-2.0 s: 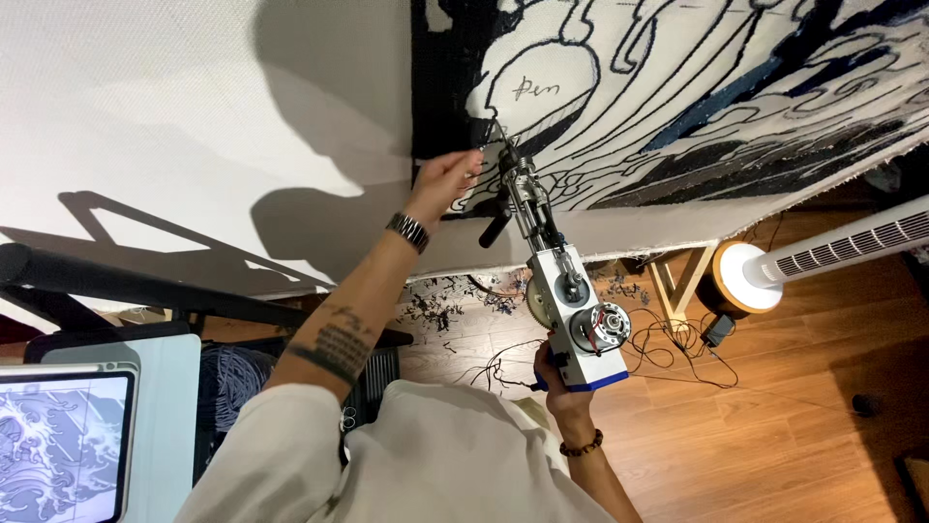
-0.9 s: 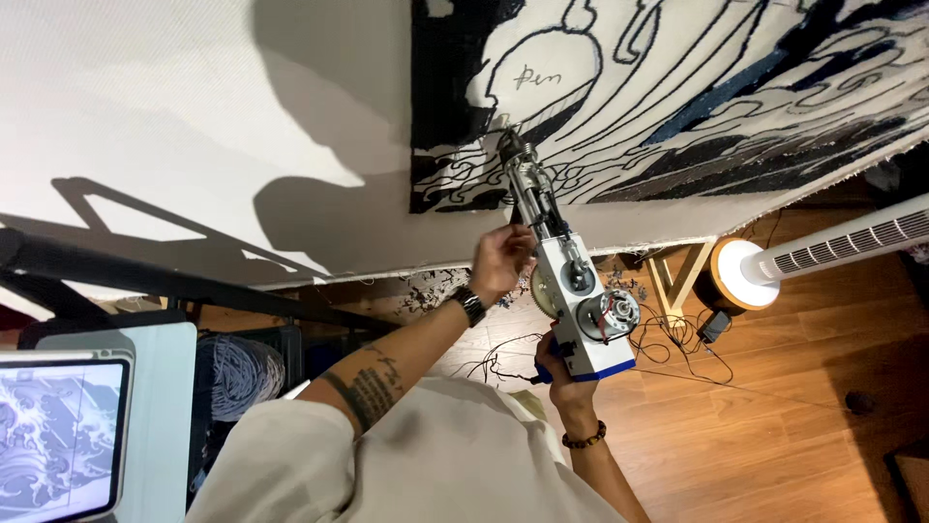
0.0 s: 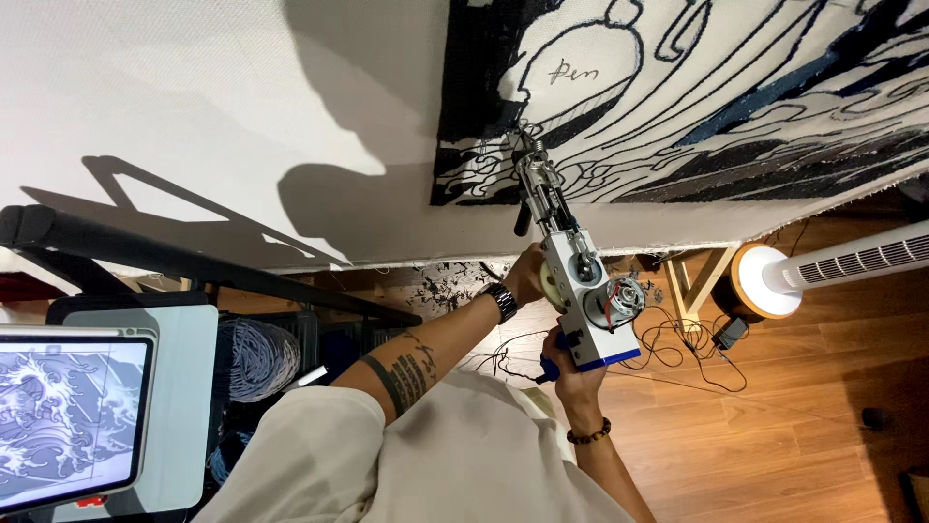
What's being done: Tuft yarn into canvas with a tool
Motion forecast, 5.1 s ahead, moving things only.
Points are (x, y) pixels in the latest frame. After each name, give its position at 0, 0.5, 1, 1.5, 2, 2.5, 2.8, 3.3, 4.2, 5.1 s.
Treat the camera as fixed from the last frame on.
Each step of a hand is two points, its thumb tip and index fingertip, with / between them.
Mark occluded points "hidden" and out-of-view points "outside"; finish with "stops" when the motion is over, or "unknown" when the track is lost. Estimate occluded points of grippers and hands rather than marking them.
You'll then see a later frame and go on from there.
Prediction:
white and blue tufting gun: (575, 267) (572, 263) (568, 259) (563, 251) (561, 245) (556, 230) (553, 237) (547, 235) (560, 222) (567, 213)
left hand: (571, 272)/(567, 259) (569, 272)/(564, 260) (569, 271)/(562, 260) (566, 263)/(558, 252) (559, 227)/(562, 233) (517, 217)/(493, 223) (509, 174)/(516, 177) (482, 172)/(459, 165) (484, 153)/(460, 148) (489, 142)/(462, 133)
right hand: (545, 345)/(548, 347) (543, 338)/(548, 344) (543, 330)/(551, 341) (537, 324)/(543, 332) (530, 320)/(534, 326) (530, 299)/(534, 298) (525, 295)/(528, 305) (518, 300)/(519, 310) (521, 290)/(519, 306) (530, 284)/(526, 299)

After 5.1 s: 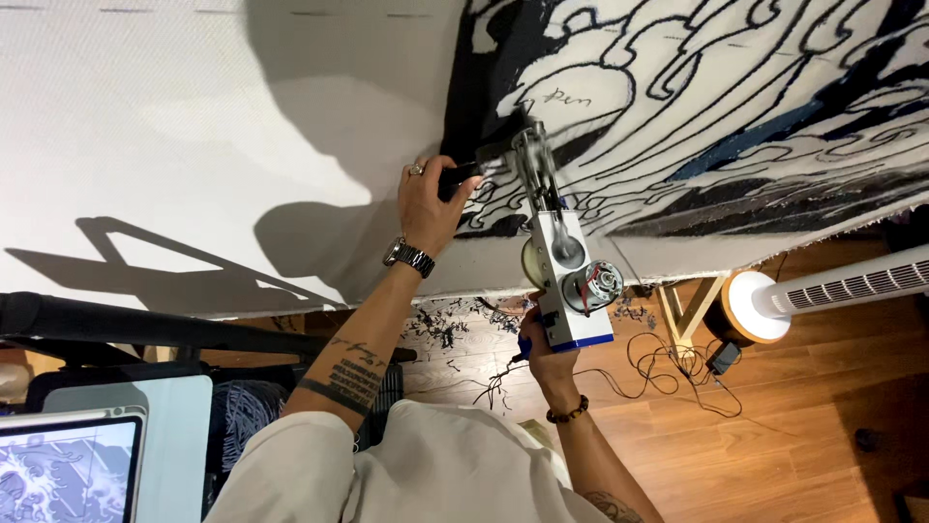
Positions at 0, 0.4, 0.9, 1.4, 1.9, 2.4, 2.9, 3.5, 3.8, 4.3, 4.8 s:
white and blue tufting gun: (559, 247) (566, 243) (568, 228) (576, 219) (587, 218) (608, 264) (631, 307) (639, 316) (635, 317) (639, 313) (627, 317)
left hand: (480, 180)/(453, 172) (483, 174)/(455, 166) (483, 160)/(454, 153) (490, 148)/(460, 141) (496, 145)/(465, 139) (517, 203)/(488, 192) (538, 147)/(535, 134) (559, 152)/(561, 146) (560, 163)/(559, 157) (542, 173)/(537, 155) (578, 304)/(577, 278)
right hand: (526, 318)/(522, 334) (532, 316)/(528, 327) (536, 312)/(539, 290) (539, 305)/(547, 281) (545, 305)/(551, 281) (560, 352)/(564, 366) (587, 395)/(594, 382) (599, 405)/(607, 389) (595, 408)/(595, 408) (602, 403)/(613, 381) (588, 411)/(593, 416)

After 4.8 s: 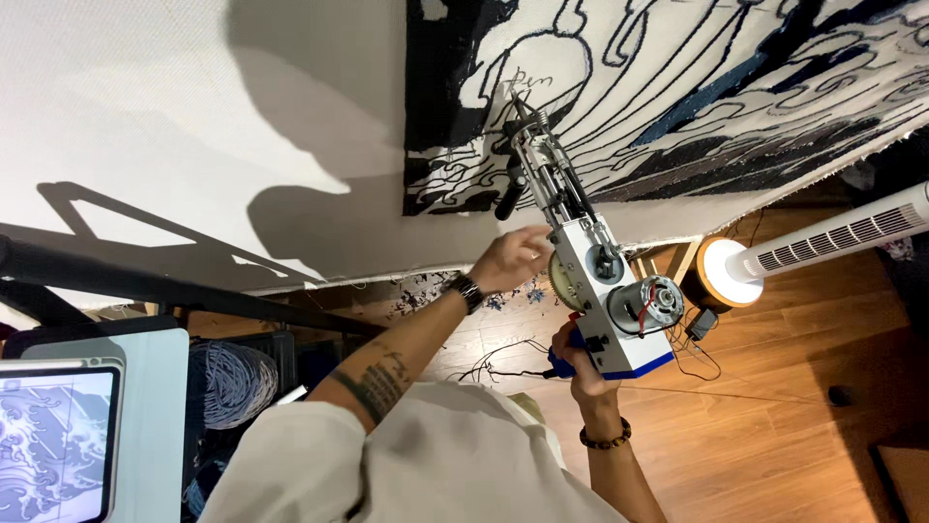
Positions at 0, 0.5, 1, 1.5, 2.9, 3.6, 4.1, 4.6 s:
white and blue tufting gun: (592, 257) (591, 255) (588, 254) (586, 252) (551, 222) (528, 207) (539, 205) (546, 194)
left hand: (550, 257)/(550, 234) (553, 244)/(564, 227) (556, 263)/(560, 254) (522, 248)/(540, 236) (471, 183)/(453, 189) (446, 150)/(418, 154) (450, 140)/(423, 141) (454, 132)/(425, 130)
right hand: (558, 347)/(562, 352) (558, 348)/(561, 351) (559, 347)/(562, 352) (560, 343)/(562, 327) (525, 306)/(528, 313) (508, 284)/(509, 272) (524, 288)/(527, 259) (525, 280)/(524, 267)

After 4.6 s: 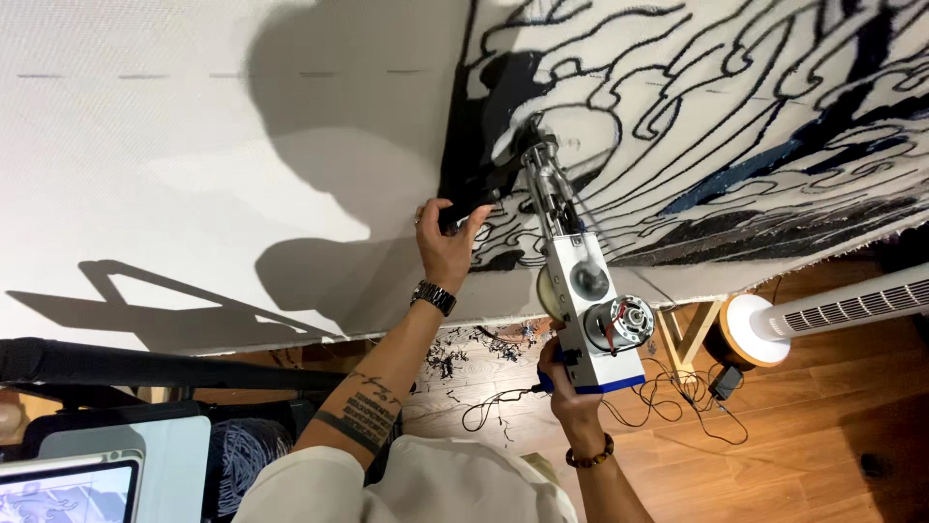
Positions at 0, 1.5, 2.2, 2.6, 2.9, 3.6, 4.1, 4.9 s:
white and blue tufting gun: (579, 273) (631, 348) (623, 352) (631, 358) (633, 359) (621, 353) (618, 347) (607, 335)
left hand: (487, 211)/(456, 207) (561, 159)/(565, 155) (540, 204)/(545, 195) (550, 189)/(552, 202) (521, 183)/(533, 185) (609, 305)/(623, 296) (604, 331)/(582, 336) (583, 328)/(588, 316)
right hand: (555, 358)/(554, 344) (602, 446)/(606, 433) (596, 448)/(600, 438) (599, 454)/(606, 440) (604, 454)/(609, 436) (597, 458)/(601, 437) (597, 454)/(600, 437) (587, 441)/(593, 418)

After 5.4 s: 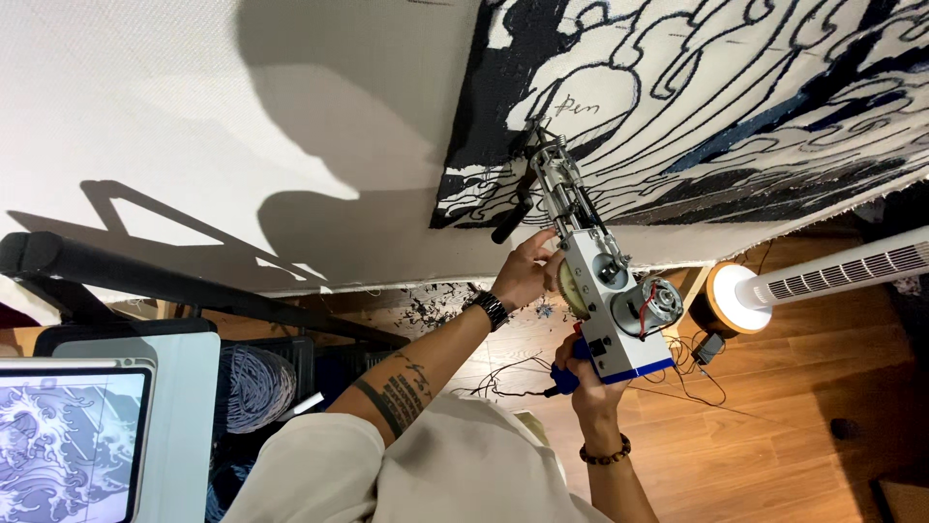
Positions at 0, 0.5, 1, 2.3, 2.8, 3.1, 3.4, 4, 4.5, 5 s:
white and blue tufting gun: (594, 266) (591, 264) (587, 264) (588, 267) (586, 260) (572, 249) (564, 247) (558, 265) stops
left hand: (557, 247)/(556, 232) (548, 240)/(548, 241) (530, 216)/(526, 208) (514, 219)/(509, 209) (512, 216)/(505, 204) (499, 199)/(492, 184) (490, 194)/(480, 177) (491, 206)/(483, 188) stops
right hand: (569, 358)/(576, 331) (562, 354)/(569, 340) (559, 354)/(564, 345) (560, 357)/(566, 350) (554, 349)/(562, 345) (541, 336)/(554, 331) (533, 332)/(544, 317) (519, 348)/(545, 330) (526, 344)/(550, 335) (523, 340)/(547, 329)

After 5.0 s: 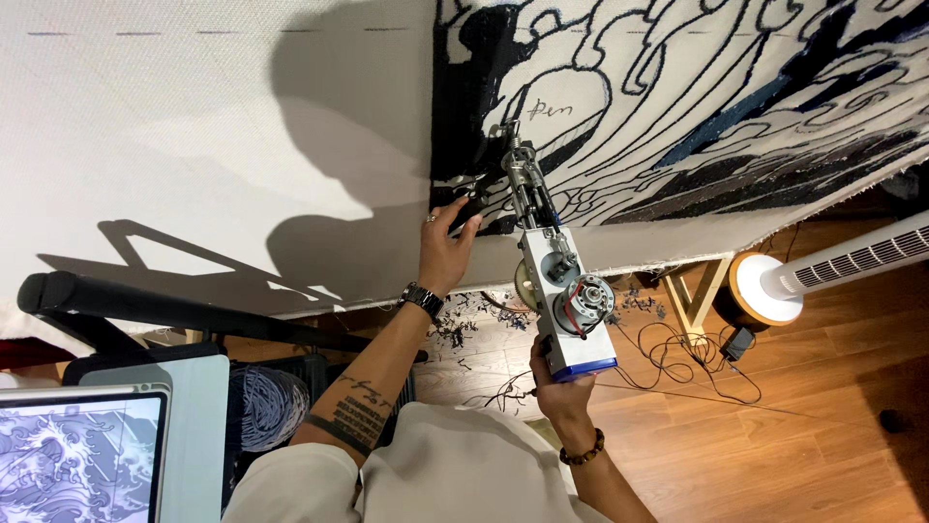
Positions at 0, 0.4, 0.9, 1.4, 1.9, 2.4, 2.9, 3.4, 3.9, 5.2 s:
white and blue tufting gun: (550, 264) (545, 257) (537, 242) (536, 231) (539, 228) (542, 222) (547, 212) (555, 205) (566, 214) (612, 281)
left hand: (476, 219)/(467, 202) (469, 210)/(462, 191) (458, 187)/(453, 171) (454, 173)/(449, 160) (455, 170)/(450, 158) (455, 164)/(451, 150) (458, 155)/(454, 140) (458, 148)/(455, 134) (469, 157)/(462, 142) (519, 133)/(523, 124)
right hand: (522, 343)/(544, 331) (518, 338)/(540, 322) (504, 324)/(523, 305) (508, 303)/(513, 305) (511, 300)/(509, 310) (516, 298)/(513, 307) (520, 290)/(516, 305) (528, 287)/(525, 280) (537, 297)/(537, 300) (584, 375)/(589, 355)

